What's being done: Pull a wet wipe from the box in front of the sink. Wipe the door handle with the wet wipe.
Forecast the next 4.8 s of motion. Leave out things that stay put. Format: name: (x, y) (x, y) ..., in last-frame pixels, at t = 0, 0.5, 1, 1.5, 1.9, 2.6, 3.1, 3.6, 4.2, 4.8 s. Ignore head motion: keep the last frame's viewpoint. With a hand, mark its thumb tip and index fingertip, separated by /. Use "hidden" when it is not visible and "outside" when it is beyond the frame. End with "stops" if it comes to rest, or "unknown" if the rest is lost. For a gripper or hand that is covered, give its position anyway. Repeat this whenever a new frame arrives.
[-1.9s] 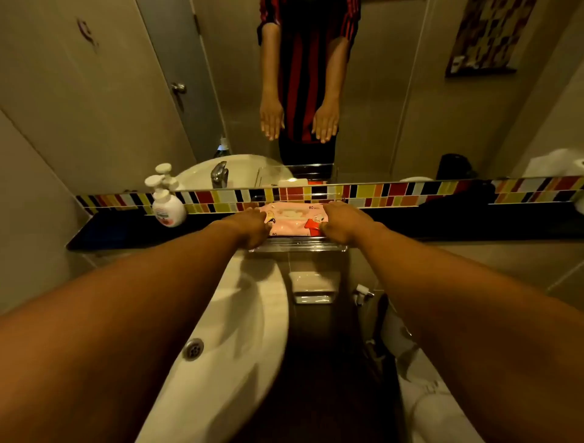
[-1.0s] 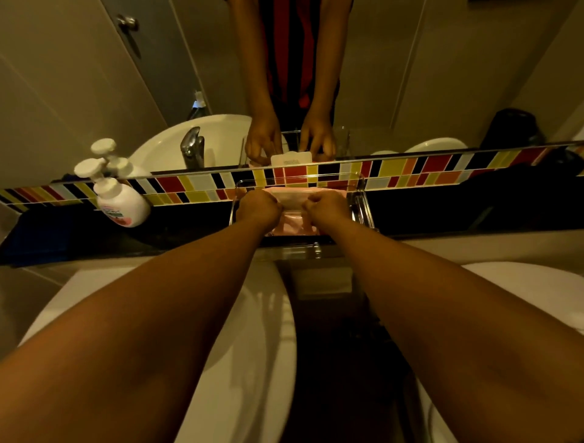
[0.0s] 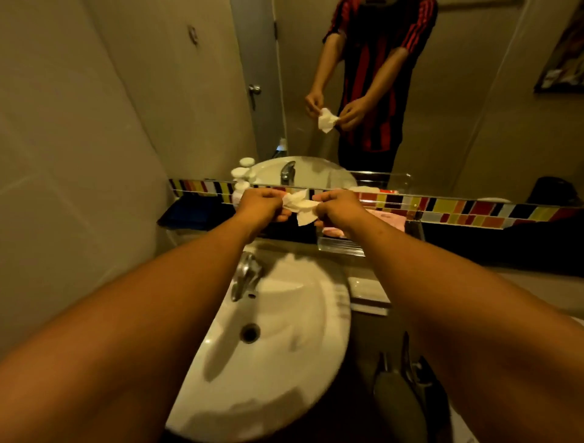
white wet wipe: (301, 206) (95, 299) outside outside outside outside outside outside outside outside
left hand: (275, 208)/(282, 202) (49, 304)/(60, 303) outside outside outside outside outside outside outside outside
right hand: (313, 216)/(308, 208) (132, 294)/(130, 290) (12, 331)/(12, 333) (6, 343)/outside outside outside outside outside outside outside

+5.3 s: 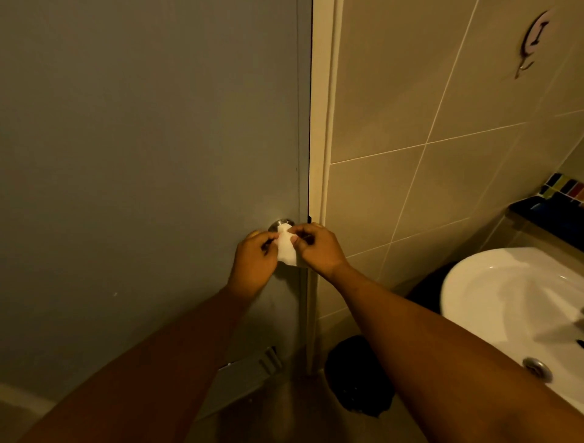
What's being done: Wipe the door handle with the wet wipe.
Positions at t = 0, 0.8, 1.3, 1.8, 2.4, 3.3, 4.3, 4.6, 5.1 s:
left hand: (275, 243)/(277, 238) (282, 255)/(280, 233) (273, 242)/(277, 239) (286, 258)/(279, 241) (288, 256)/(282, 235) (287, 257)/(281, 236) (282, 249)/(282, 234) (281, 247)/(280, 231) (288, 254)/(282, 234)
right hand: (293, 238)/(291, 230) (295, 245)/(292, 237) (300, 240)/(294, 234) (295, 254)/(294, 234) (292, 256)/(294, 236) (293, 254)/(292, 229) (292, 254)/(293, 232) (294, 253)/(291, 232) (289, 255)/(292, 234)

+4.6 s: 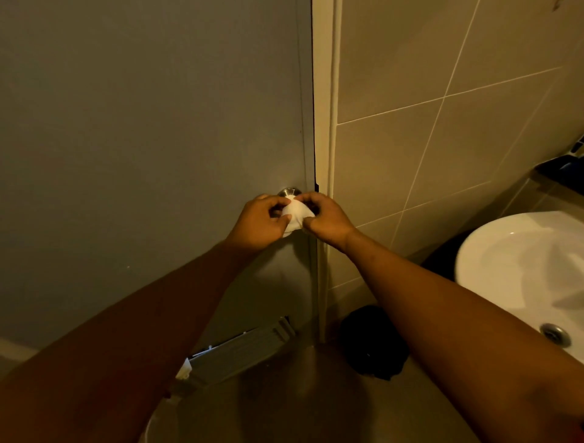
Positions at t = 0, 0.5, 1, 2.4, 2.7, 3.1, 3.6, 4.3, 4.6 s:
white wet wipe: (296, 215) (294, 216) (294, 215) (280, 216) (283, 207) (283, 204) (283, 209) stops
left hand: (288, 217)/(286, 200) (295, 223)/(289, 203) (293, 224)/(284, 205) (265, 182)/(271, 149) (253, 191)/(273, 142) (251, 189)/(273, 142) (254, 188)/(273, 144) (260, 186)/(274, 147) (261, 186)/(274, 146)
right hand: (301, 222)/(297, 201) (296, 224)/(299, 203) (297, 223)/(298, 204) (278, 223)/(286, 199) (278, 210)/(289, 201) (278, 207)/(285, 200) (276, 211)/(286, 201) (274, 214)/(289, 199) (273, 219)/(287, 200)

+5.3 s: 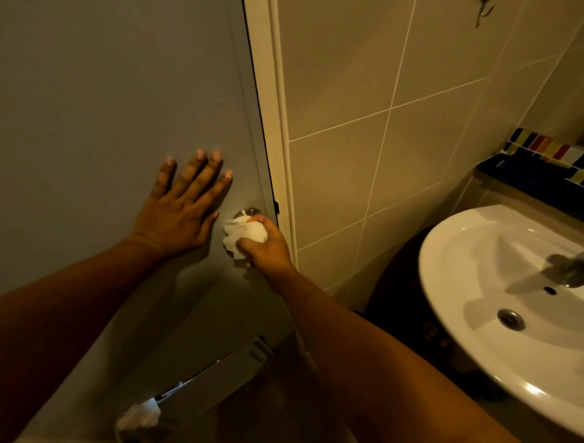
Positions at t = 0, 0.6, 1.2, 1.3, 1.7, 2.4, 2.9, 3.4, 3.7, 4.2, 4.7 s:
white wet wipe: (244, 235) (261, 243) (262, 238) (263, 234) (260, 232) (259, 235) (273, 235) (252, 241) (244, 239) (252, 239) (253, 237)
left hand: (217, 210)/(225, 166) (259, 233)/(256, 218) (261, 246)/(250, 216) (272, 244)/(257, 216) (273, 226)/(257, 217) (273, 237)/(263, 221) (269, 247)/(263, 223) (271, 249)/(246, 214) (251, 245)/(241, 218) (248, 237)/(242, 227) (255, 249)/(242, 227)
right hand: (238, 241)/(245, 222) (273, 235)/(267, 221) (281, 236)/(278, 215) (288, 222)/(280, 194) (291, 188)/(253, 160) (293, 187)/(253, 162) (294, 189)/(253, 162) (278, 225)/(264, 202) (261, 233)/(260, 222) (269, 236)/(265, 215) (259, 243)/(259, 221)

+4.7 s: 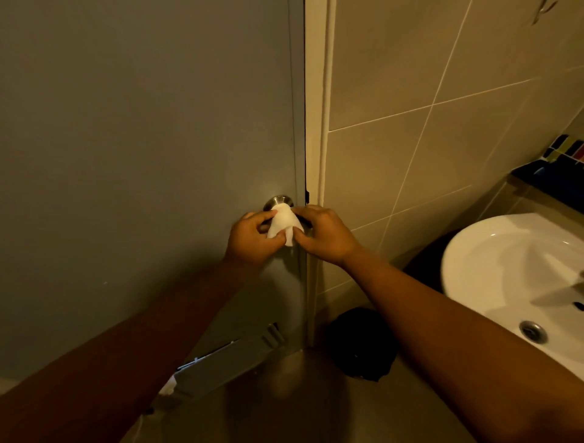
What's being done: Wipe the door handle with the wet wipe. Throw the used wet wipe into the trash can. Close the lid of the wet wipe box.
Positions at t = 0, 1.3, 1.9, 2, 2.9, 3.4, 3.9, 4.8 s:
white wet wipe: (285, 223) (307, 257) (394, 266) (403, 274) (373, 331) (374, 316) (381, 328) hidden
left hand: (284, 235)/(272, 213) (295, 253)/(294, 246) (377, 267)/(372, 261) (385, 273)/(378, 268) (359, 328)/(356, 324) (370, 322)/(368, 315) (401, 276)/(395, 280) outside
right hand: (289, 230)/(290, 209) (322, 255)/(320, 257) (409, 265)/(406, 262) (419, 272)/(415, 271) (386, 346)/(384, 340) (380, 334)/(376, 331) (416, 305)/(422, 300) outside

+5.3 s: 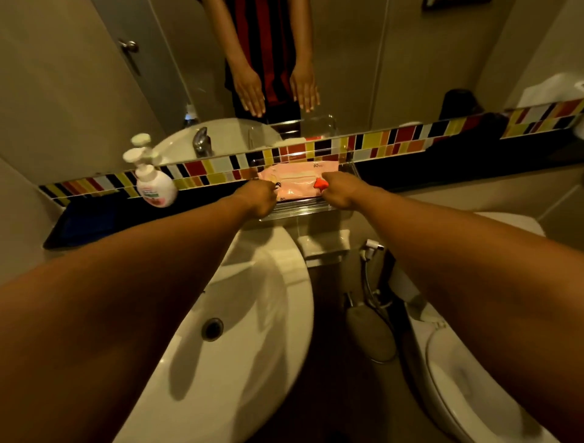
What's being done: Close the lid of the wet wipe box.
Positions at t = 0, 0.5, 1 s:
left hand: (277, 191)/(274, 190) (286, 189)/(286, 182) (289, 197)/(286, 192)
right hand: (326, 194)/(322, 183) (316, 193)/(310, 175) (314, 196)/(313, 189)

